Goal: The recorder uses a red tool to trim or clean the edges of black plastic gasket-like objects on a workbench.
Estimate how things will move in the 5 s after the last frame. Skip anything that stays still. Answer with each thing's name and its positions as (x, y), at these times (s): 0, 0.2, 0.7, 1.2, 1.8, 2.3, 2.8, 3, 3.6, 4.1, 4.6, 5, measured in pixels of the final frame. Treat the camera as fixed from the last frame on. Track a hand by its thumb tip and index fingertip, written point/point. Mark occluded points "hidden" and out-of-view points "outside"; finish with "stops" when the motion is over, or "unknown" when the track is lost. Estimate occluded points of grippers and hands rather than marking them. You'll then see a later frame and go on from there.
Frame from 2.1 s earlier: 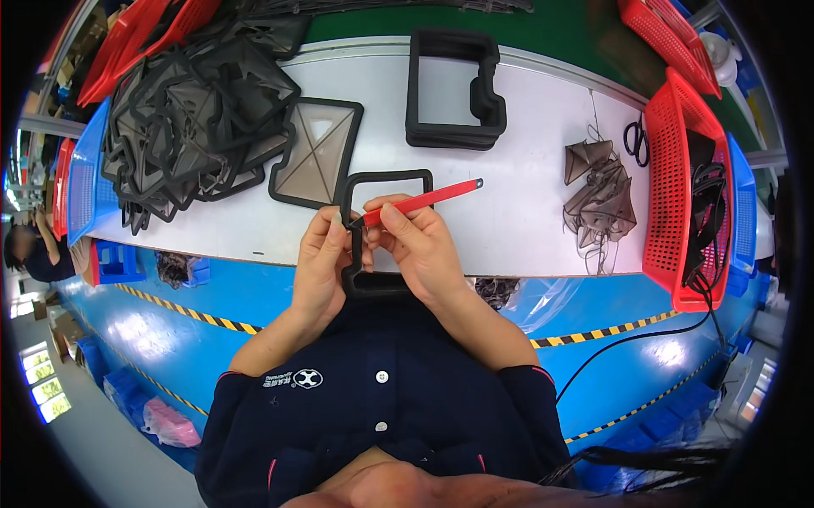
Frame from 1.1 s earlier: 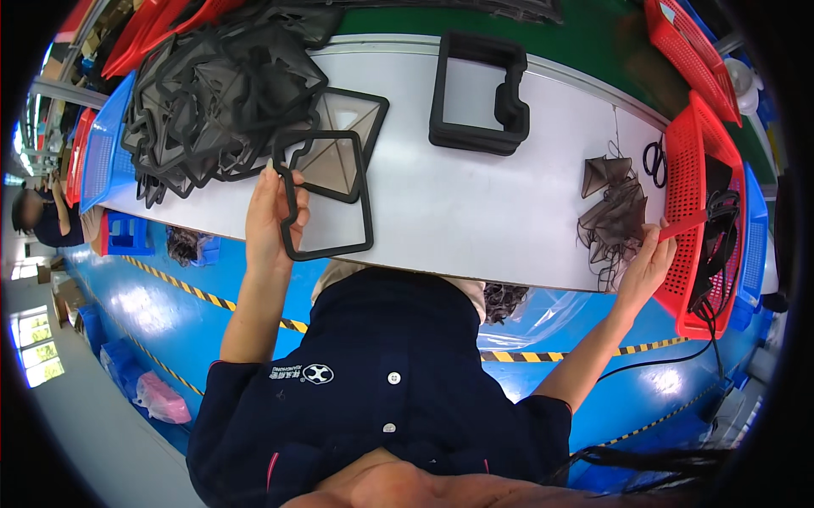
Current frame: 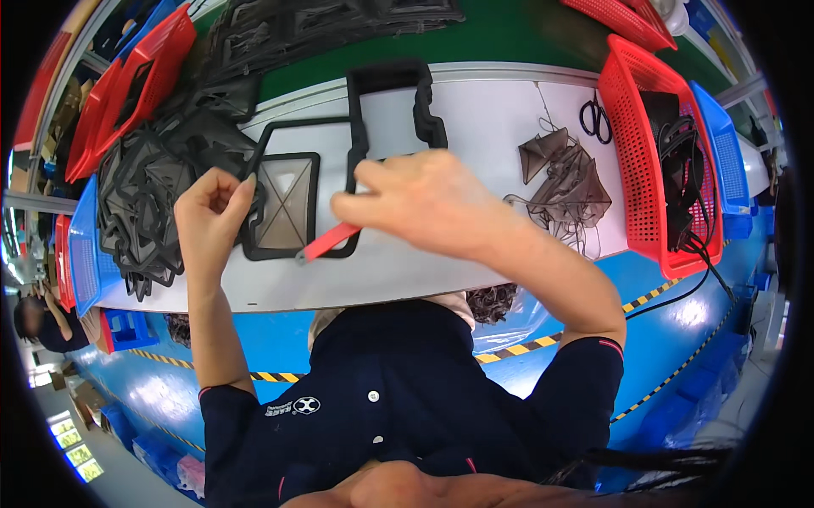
red trimming tool: (333, 237) (411, 118) (492, 212) (509, 145) (495, 149) (494, 153) stops
single black gasket frame: (305, 188) (374, 111) (394, 113) hidden hidden hidden hidden hidden hidden hidden hidden hidden
stack of black gasket frames: (396, 114) (396, 114) (396, 114) (395, 115) (389, 121) (398, 116) (384, 181) (389, 221) (380, 246) (389, 245) stops
left hand: (252, 180)/(243, 197) (316, 108)/(303, 127) (357, 113)/(340, 131) (408, 175)/(398, 152) (401, 178)/(395, 168) (407, 170)/(406, 153) (392, 269)/(397, 246) (397, 301)/(398, 268) (377, 200)/(381, 160) (386, 200)/(387, 162) (374, 181)/(388, 158) (379, 256)/(392, 159)
right hand: (376, 209)/(365, 203) (450, 112)/(442, 105) (505, 214)/(510, 197) (517, 173)/(522, 157) (512, 158)/(514, 149) (457, 99)/(422, 120) (387, 157)/(350, 150) (379, 215)/(358, 196) (390, 234)/(364, 220) (400, 227)/(383, 214) (405, 203)/(359, 223) (413, 198)/(366, 217)

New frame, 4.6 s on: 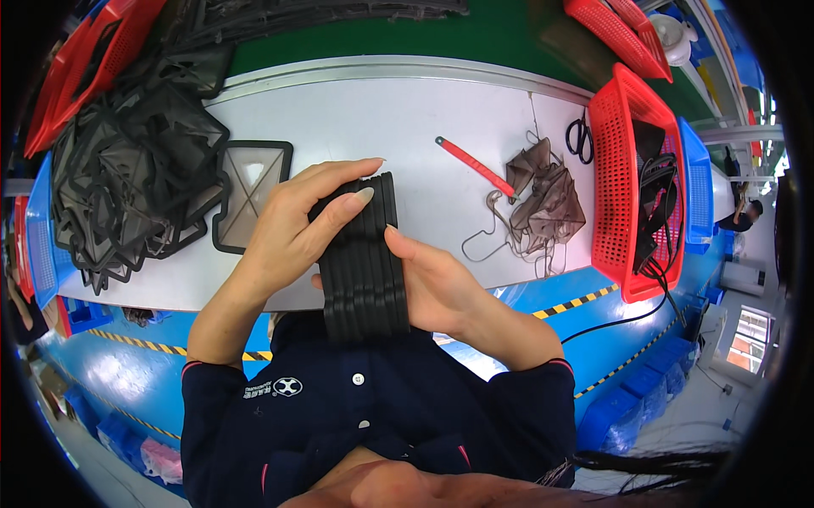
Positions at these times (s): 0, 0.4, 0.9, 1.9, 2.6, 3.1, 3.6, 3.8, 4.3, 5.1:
stack of black gasket frames: (361, 259) (365, 259) (366, 265) (349, 262) (320, 268) (296, 268) (254, 298) (244, 323) (231, 321) (275, 236)
left hand: (361, 197)/(375, 167) (362, 276)/(383, 174) (355, 267)/(426, 194) (242, 381)/(242, 364) (330, 334)/(324, 311) (298, 378)/(282, 372) (265, 387)/(200, 358) (265, 391)/(188, 360) (138, 379)/(119, 344) (43, 212)/(51, 208)
right hand: (392, 220)/(336, 232) (399, 215)/(344, 227) (397, 213)/(340, 228) (384, 215)/(320, 234) (348, 241)/(296, 250) (313, 204)/(252, 242) (231, 257)/(210, 295) (216, 289)/(200, 324) (196, 290)/(190, 321) (254, 229)/(226, 222)

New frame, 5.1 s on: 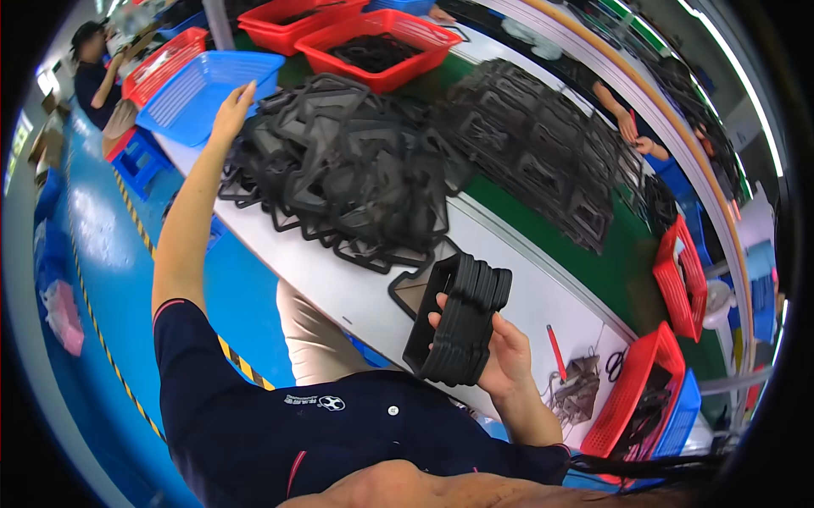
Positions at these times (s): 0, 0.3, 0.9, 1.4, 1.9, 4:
stack of black gasket frames: (460, 319) (516, 310) (517, 291) (535, 312) (576, 330) (671, 361)
blue plastic basket: (203, 97) (217, 93) (213, 97) (213, 97) (213, 97) (418, 149)
pile of untrimmed black gaskets: (337, 171) (350, 169) (387, 182) (412, 203) (439, 222) (417, 215)
left hand: (250, 88)/(248, 93) (284, 99)/(292, 110) (375, 117)/(378, 110) (344, 103)/(343, 64) (469, 188)/(491, 151) (179, 286)/(186, 251)
right hand: (497, 313)/(455, 291) (545, 305)/(512, 281) (562, 284)/(526, 262) (570, 306)/(548, 288) (605, 328)/(586, 308) (693, 356)/(691, 328)

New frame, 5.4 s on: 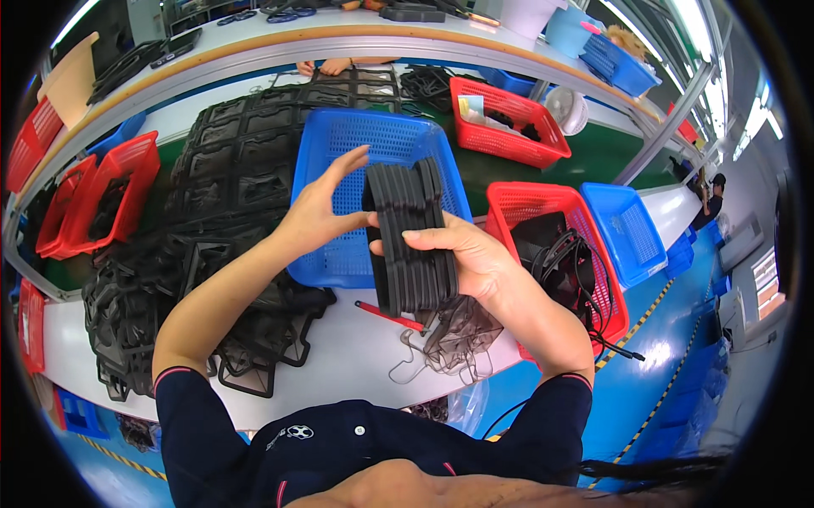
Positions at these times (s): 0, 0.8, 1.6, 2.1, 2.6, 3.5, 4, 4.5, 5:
stack of black gasket frames: (411, 237) (338, 405) (359, 396) (350, 409) (332, 271) (321, 460) (370, 239) (400, 189) (402, 184)
left hand: (370, 214)/(368, 154) (345, 349)/(359, 326) (357, 347)/(350, 290) (338, 345)/(347, 329) (281, 165)/(282, 149) (301, 438)/(298, 433) (341, 189)/(351, 169) (392, 157)/(395, 156) (396, 154)/(398, 154)
right hand: (411, 240)/(384, 211) (345, 435)/(304, 417) (390, 414)/(361, 399) (382, 432)/(336, 417) (343, 407)/(351, 354) (344, 501)/(335, 486) (372, 313)/(369, 300) (397, 213)/(391, 210) (397, 208)/(394, 209)

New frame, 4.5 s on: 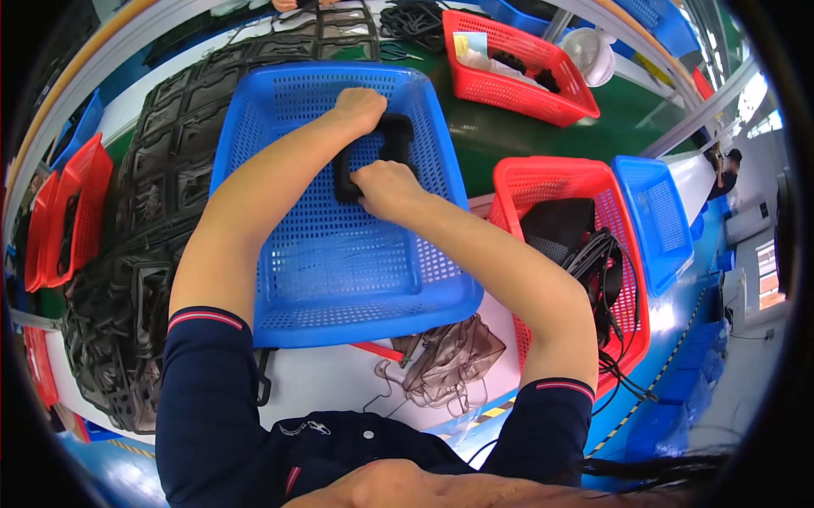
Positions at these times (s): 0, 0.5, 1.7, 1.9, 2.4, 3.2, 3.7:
right hand: (370, 195)/(362, 191) (370, 186)/(367, 186) (375, 191)/(367, 186) (370, 190)/(364, 182) (373, 191)/(368, 180) (371, 189)/(368, 181) (367, 191)/(366, 170)

